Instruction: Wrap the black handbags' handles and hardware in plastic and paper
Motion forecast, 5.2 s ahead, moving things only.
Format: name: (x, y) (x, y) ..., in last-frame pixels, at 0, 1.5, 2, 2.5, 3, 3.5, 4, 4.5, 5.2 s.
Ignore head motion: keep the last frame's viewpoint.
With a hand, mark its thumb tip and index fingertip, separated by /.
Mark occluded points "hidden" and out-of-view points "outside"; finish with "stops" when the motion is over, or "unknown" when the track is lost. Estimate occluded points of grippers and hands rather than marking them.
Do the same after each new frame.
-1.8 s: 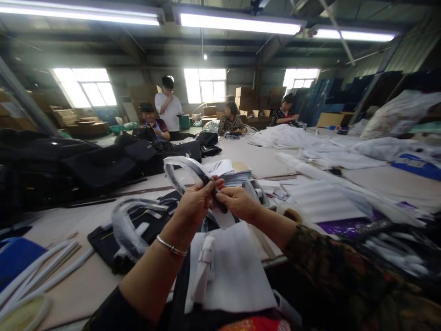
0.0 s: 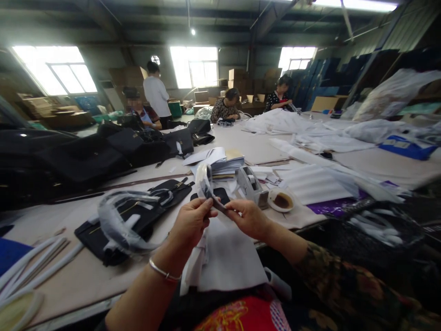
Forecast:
plastic-wrapped black handbag strap: (205, 182) (220, 194) (215, 193) (214, 191) (207, 193) (197, 207) (206, 203) (206, 211) (213, 213)
left hand: (215, 198)/(215, 202) (219, 219)/(215, 230) (214, 218)/(214, 227) (217, 226)/(217, 233) (214, 222)/(214, 227) (217, 235)/(215, 242) (215, 226)/(210, 234) (215, 233)/(212, 240) (224, 240)/(221, 241)
right hand: (228, 212)/(227, 215) (222, 214)/(224, 222) (221, 214)/(218, 214) (211, 218)/(215, 225) (215, 230)/(220, 234) (214, 230)/(222, 237) (216, 237)/(220, 240) (211, 233)/(222, 238) (214, 232)/(224, 236)

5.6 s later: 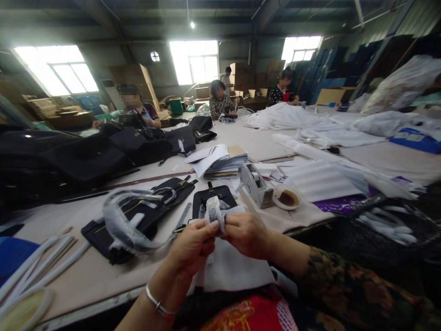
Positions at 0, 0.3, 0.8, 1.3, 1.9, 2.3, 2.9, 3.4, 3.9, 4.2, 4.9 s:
plastic-wrapped black handbag strap: (216, 212) (219, 217) (220, 216) (222, 218) (227, 216) (221, 217) (204, 220) (206, 217) (207, 219) (207, 221) (212, 228)
white foam wrapping strip: (284, 281) (284, 281) (284, 281) (284, 281) (284, 281) (284, 281) (284, 281) (275, 289) (267, 304) (265, 303) (237, 254)
left hand: (219, 224)/(213, 232) (227, 238)/(226, 247) (222, 217)/(213, 222) (233, 231)/(226, 242) (234, 217)/(228, 224) (225, 219)/(219, 223) (201, 219)/(202, 221) (203, 217)/(206, 217) (205, 218)/(205, 220) (206, 218)/(206, 222) (223, 236)/(219, 243)
right hand: (223, 235)/(230, 240) (219, 214)/(229, 227) (222, 234)/(228, 238) (217, 221)/(226, 228) (229, 229)/(232, 231) (266, 257)/(260, 253) (249, 266)/(242, 260) (266, 263)/(255, 278) (246, 273)/(251, 279) (252, 269)/(250, 265) (238, 261)/(240, 265)

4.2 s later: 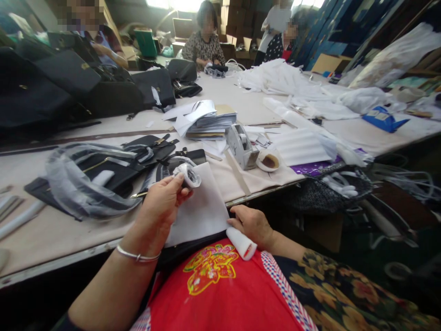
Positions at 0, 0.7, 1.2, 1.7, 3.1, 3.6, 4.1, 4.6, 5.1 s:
plastic-wrapped black handbag strap: (189, 177) (194, 184) (190, 175) (187, 177) (188, 180) (189, 182) (189, 182) (192, 181) (192, 176)
white foam wrapping strip: (241, 243) (221, 205) (209, 190) (197, 193) (188, 194) (191, 196) (190, 201) (199, 191) (200, 184)
left hand: (188, 173)/(187, 178) (207, 191)/(202, 198) (196, 190)/(192, 202) (194, 193)/(199, 203) (200, 205)/(202, 209) (206, 206)/(204, 206) (208, 212)/(203, 207) (209, 203)/(210, 193) (209, 193)/(211, 192)
right hand: (231, 220)/(229, 217) (219, 213)/(221, 216) (208, 204)/(212, 210) (201, 201)/(203, 207) (191, 204)/(204, 201) (192, 195)/(198, 197) (191, 195)/(199, 198) (194, 191)/(199, 195) (195, 189)/(199, 192)

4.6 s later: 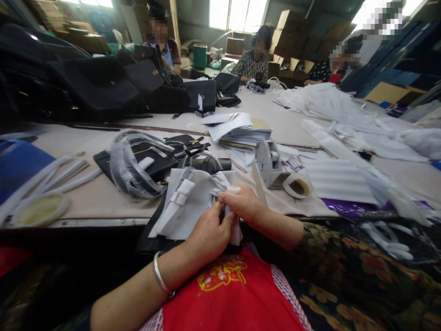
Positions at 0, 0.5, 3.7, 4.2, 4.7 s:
flat brown strip: (258, 184) (258, 184) (258, 184) (258, 184) (250, 177)
left hand: (234, 211)/(234, 202) (236, 201)/(235, 201) unknown
right hand: (221, 195)/(224, 200) (221, 194)/(224, 197) (292, 161)/(293, 159) (299, 149)/(297, 153) (254, 184)/(255, 187)

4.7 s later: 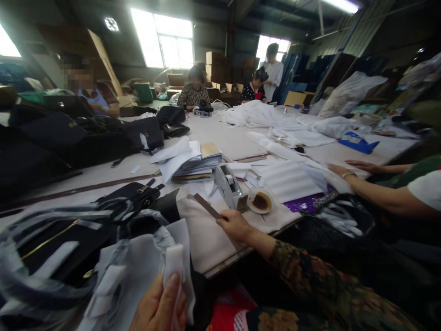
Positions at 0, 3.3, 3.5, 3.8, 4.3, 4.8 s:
plastic-wrapped black handbag strap: hidden hidden (152, 256) (142, 262) (134, 269) (137, 267)
white foam wrapping strip: hidden hidden (158, 282) (143, 296) (135, 304) (138, 303)
flat brown strip: (215, 215) hidden (315, 164) (217, 238) (208, 252) (210, 230)
black handbag with plastic-wrapped handles: (69, 244) hidden (311, 177) stops

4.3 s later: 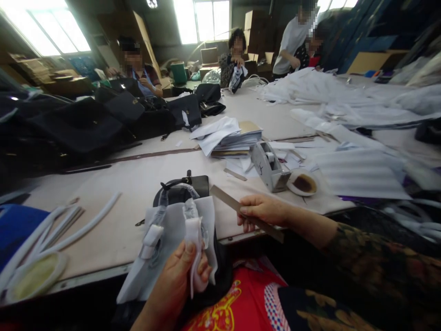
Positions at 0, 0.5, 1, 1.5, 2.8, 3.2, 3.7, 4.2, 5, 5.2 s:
plastic-wrapped black handbag strap: (190, 211) (192, 211) (191, 210) (188, 210) (187, 211) (188, 211) (188, 210) (187, 211) (185, 214) (182, 217)
flat brown strip: (247, 213) (245, 199) (255, 204) (256, 208) (247, 205) (238, 216) (239, 184) (238, 199) hidden hidden
right hand: (236, 215)/(240, 219) (242, 200)/(243, 204) (235, 188)/(227, 185) (236, 189)/(231, 187) (238, 194)/(234, 192) (235, 198)/(231, 192) (245, 191)/(240, 188) (242, 202)/(243, 208) (211, 232)/(212, 239) (209, 233)/(213, 238)

